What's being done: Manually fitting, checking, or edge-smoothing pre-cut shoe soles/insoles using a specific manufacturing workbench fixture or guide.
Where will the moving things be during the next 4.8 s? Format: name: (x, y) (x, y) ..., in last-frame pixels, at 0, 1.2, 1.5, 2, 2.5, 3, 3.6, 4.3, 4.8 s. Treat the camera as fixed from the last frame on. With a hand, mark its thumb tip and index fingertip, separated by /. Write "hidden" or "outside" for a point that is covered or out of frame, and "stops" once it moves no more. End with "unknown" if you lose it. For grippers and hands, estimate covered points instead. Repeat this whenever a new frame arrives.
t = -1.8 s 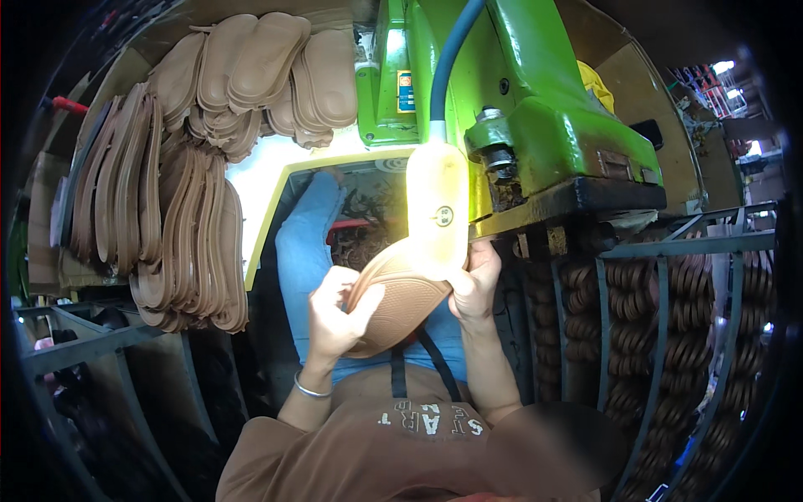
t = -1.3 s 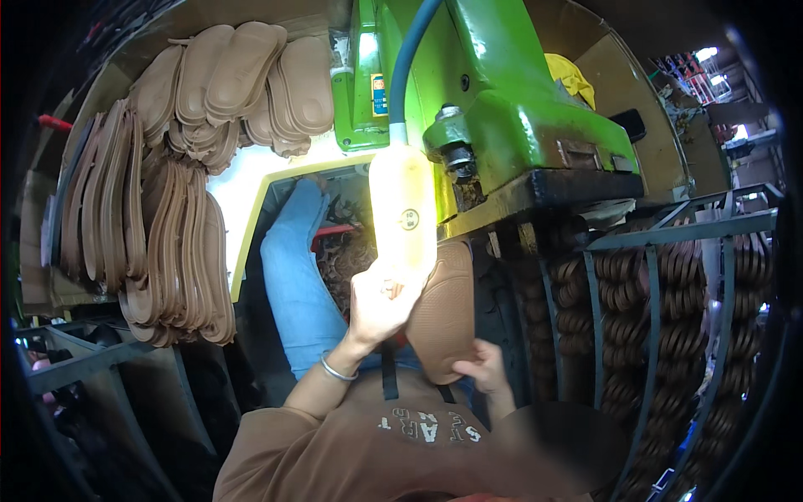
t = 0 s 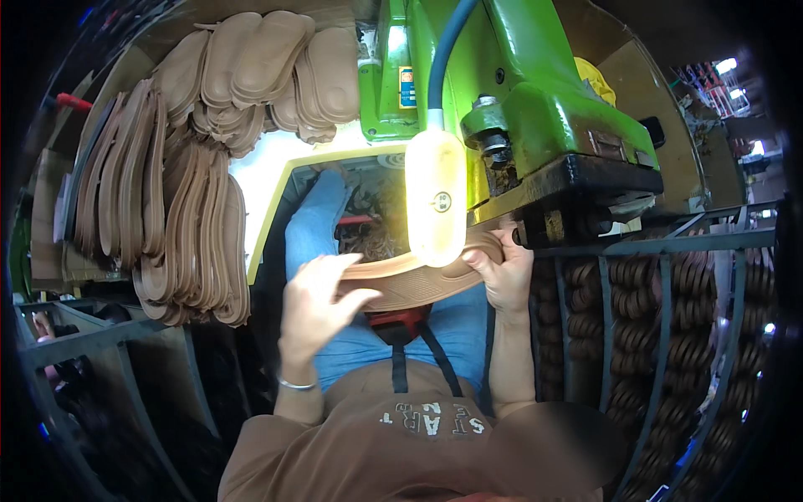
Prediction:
brown shoe sole: (412, 279) (457, 273) (408, 286) (406, 278) (446, 272) (421, 299) (463, 302) (409, 273) (447, 286)
left hand: (374, 288)/(356, 264) (433, 251)/(416, 232) (384, 276)/(345, 252) (389, 288)/(344, 268) (440, 248)/(421, 231) (415, 298)/(396, 282) (441, 276)/(437, 259) (359, 268)/(350, 237) (468, 254)/(442, 230)
right hand: (464, 254)/(472, 226) (540, 235)/(538, 226) (492, 249)/(488, 233) (479, 253)/(481, 232) (544, 241)/(544, 235) (450, 245)/(469, 226) (479, 344)/(483, 331) (473, 291)/(481, 278) (409, 334)/(409, 323)

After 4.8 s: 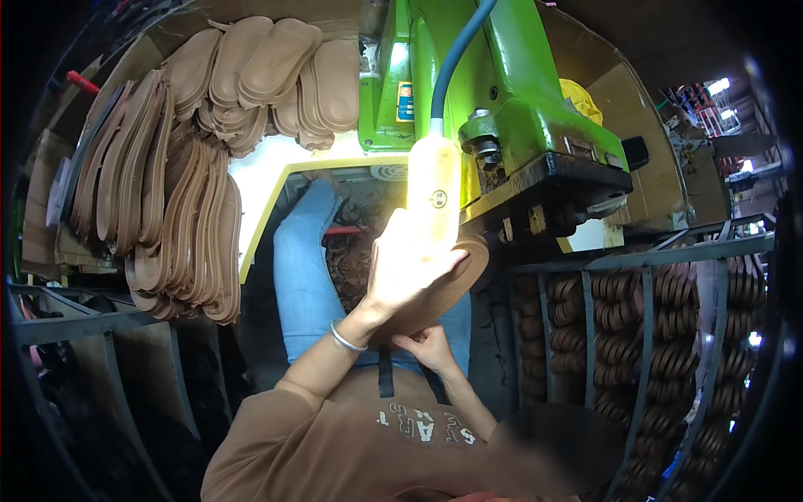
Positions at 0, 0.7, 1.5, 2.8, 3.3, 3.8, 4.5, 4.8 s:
brown shoe sole: (433, 291) (374, 272) (569, 209) hidden hidden hidden hidden hidden
brown shoe sole: (336, 83) (336, 83) (322, 84) (442, 299) (462, 306) (492, 278) (404, 282) (391, 290)
left hand: (454, 258)/(430, 236) (302, 252)/(294, 232) (312, 162)/(303, 159) (421, 287)/(422, 267) (447, 265)/(446, 256) (442, 277)/(438, 257) (327, 295)/(325, 274) (330, 333)/(330, 316)
right hand: (395, 339)/(394, 329) (506, 301)/(501, 303) (541, 241)/(548, 224) (462, 332)/(465, 314) (456, 368)/(460, 340) (553, 290)/(557, 274) (495, 272)/(497, 247) (458, 259)/(461, 222)

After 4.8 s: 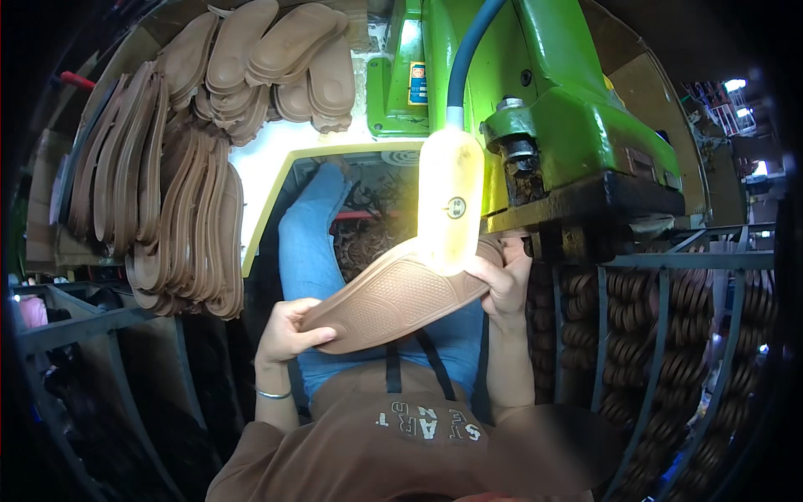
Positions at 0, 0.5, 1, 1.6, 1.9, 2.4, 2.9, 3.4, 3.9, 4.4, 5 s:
brown shoe sole: (399, 296) (436, 304) (504, 292) (398, 275) (391, 277) (399, 285) (428, 295) (433, 303) (462, 308) (453, 278) (372, 285)
left hand: (335, 333)/(335, 314) (431, 266)/(429, 254) (461, 283)/(460, 255) (327, 262)/(326, 238) (330, 283)/(320, 261) (394, 274)/(360, 259) (441, 277)/(432, 257) (437, 277)/(432, 260) (447, 272)/(438, 277) (384, 267)/(378, 239) (323, 327)/(306, 320)
right hand: (472, 260)/(477, 218) (417, 360)/(419, 341) (575, 307)/(585, 292) (503, 248)/(508, 226) (458, 258)/(472, 221) (475, 254)/(470, 241) (450, 272)/(458, 258) (404, 352)/(403, 335) (476, 350)/(479, 339) (536, 263)/(547, 250) (417, 251)/(452, 205)

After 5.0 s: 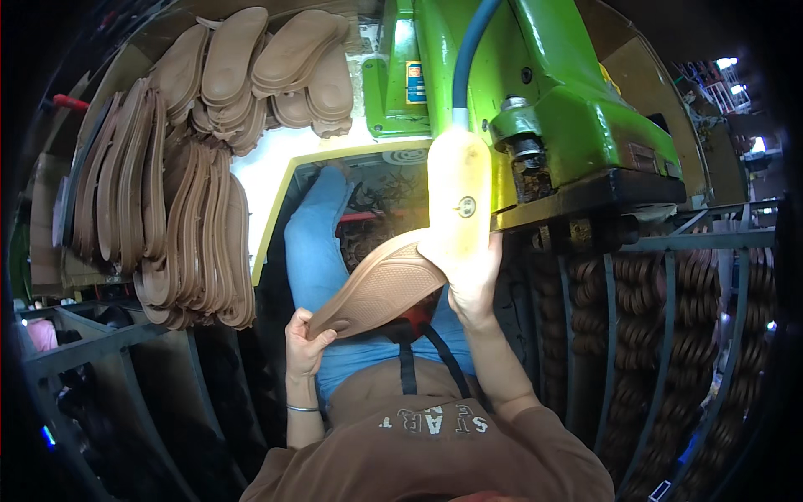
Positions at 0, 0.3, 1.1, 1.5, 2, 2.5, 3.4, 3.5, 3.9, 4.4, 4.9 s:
brown shoe sole: (383, 286) (453, 287) (580, 96) hidden hidden hidden hidden hidden hidden hidden hidden
brown shoe sole: (297, 48) (297, 48) (288, 99) (431, 299) (461, 299) (516, 265) (484, 265) (499, 259) (448, 266) (415, 273) (447, 279)
left hand: (336, 331)/(318, 325) (387, 316)/(381, 297) (240, 145)/(185, 125) (403, 281)/(403, 230) (474, 266)/(467, 247) (477, 266)/(471, 248) (429, 278)/(423, 255) (449, 272)/(445, 248) (383, 264)/(378, 240) (335, 270)/(334, 246) (414, 295)/(400, 279)
right hand: (425, 250)/(457, 202) (423, 315)/(446, 287) (589, 126)/(615, 117) (458, 327)/(459, 313) (447, 348)/(447, 329) (591, 242)/(595, 228) (568, 232)/(574, 210) (581, 225)/(589, 202) (543, 235)/(554, 208) (509, 244)/(524, 218) (495, 240)/(506, 225)

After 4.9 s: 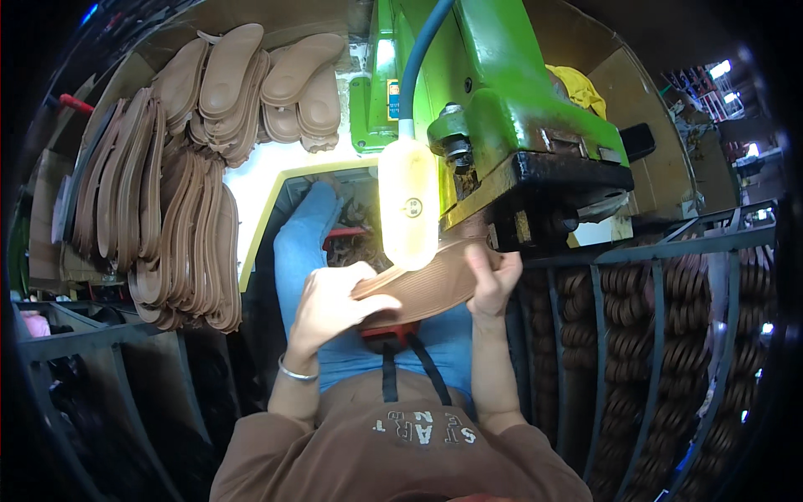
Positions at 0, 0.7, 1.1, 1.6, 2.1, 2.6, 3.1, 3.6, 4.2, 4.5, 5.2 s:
brown shoe sole: (420, 286) (386, 286) (400, 301) (437, 304) (464, 298) (477, 289) (402, 286) (412, 298) (532, 210) (501, 70) (515, 92)
left hand: (389, 302)/(377, 287) (372, 291)/(341, 279) (379, 299)/(363, 292) (438, 263)/(433, 257) (420, 273)/(414, 257) (422, 271)/(416, 250) (334, 281)/(330, 265) (395, 344)/(395, 324) (544, 262)/(529, 220) (498, 93)/(480, 61) (347, 150)/(332, 138)
right hand: (470, 248)/(480, 233) (445, 259)/(453, 237) (448, 254)/(449, 245) (413, 355)/(417, 330) (515, 327)/(517, 313) (543, 301)/(542, 292) (489, 259)/(489, 240) (421, 258)/(434, 226) (568, 295)/(566, 286) (574, 137)/(579, 114) (559, 192)/(560, 175)

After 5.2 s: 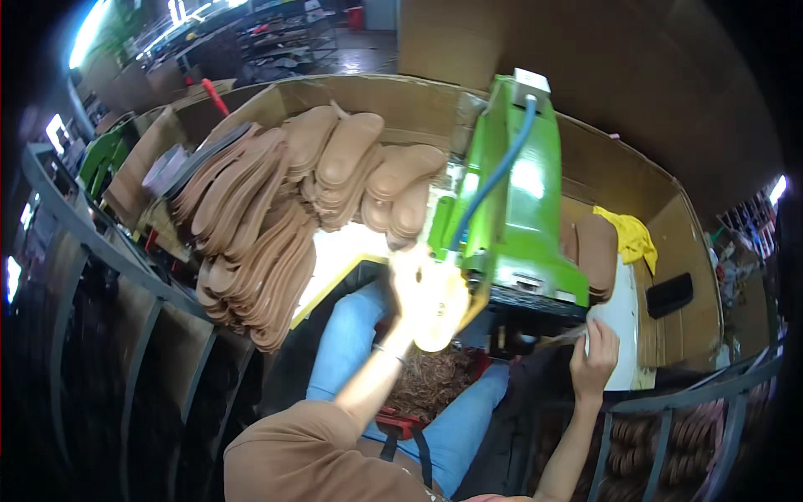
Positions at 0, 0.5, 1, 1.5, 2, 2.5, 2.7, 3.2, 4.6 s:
brown shoe sole: (348, 148) (342, 158) (418, 389) (446, 411) (493, 400) (434, 380) (465, 380) (403, 381) (450, 389)
left hand: (423, 259)/(415, 244) (346, 192)/(324, 176) (390, 378)/(400, 326) (467, 378)/(468, 366) (451, 371)/(449, 368) (389, 366)/(399, 343) (420, 365)/(428, 346) (339, 376)/(343, 364) (457, 373)/(455, 361)
right hand: (585, 336)/(589, 321) (465, 382)/(466, 376) (445, 424)/(454, 403) (406, 459)/(415, 438) (548, 422)/(576, 405) (523, 391)/(528, 381) (545, 391)/(547, 386) (478, 371)/(492, 349) (504, 381)/(512, 376)

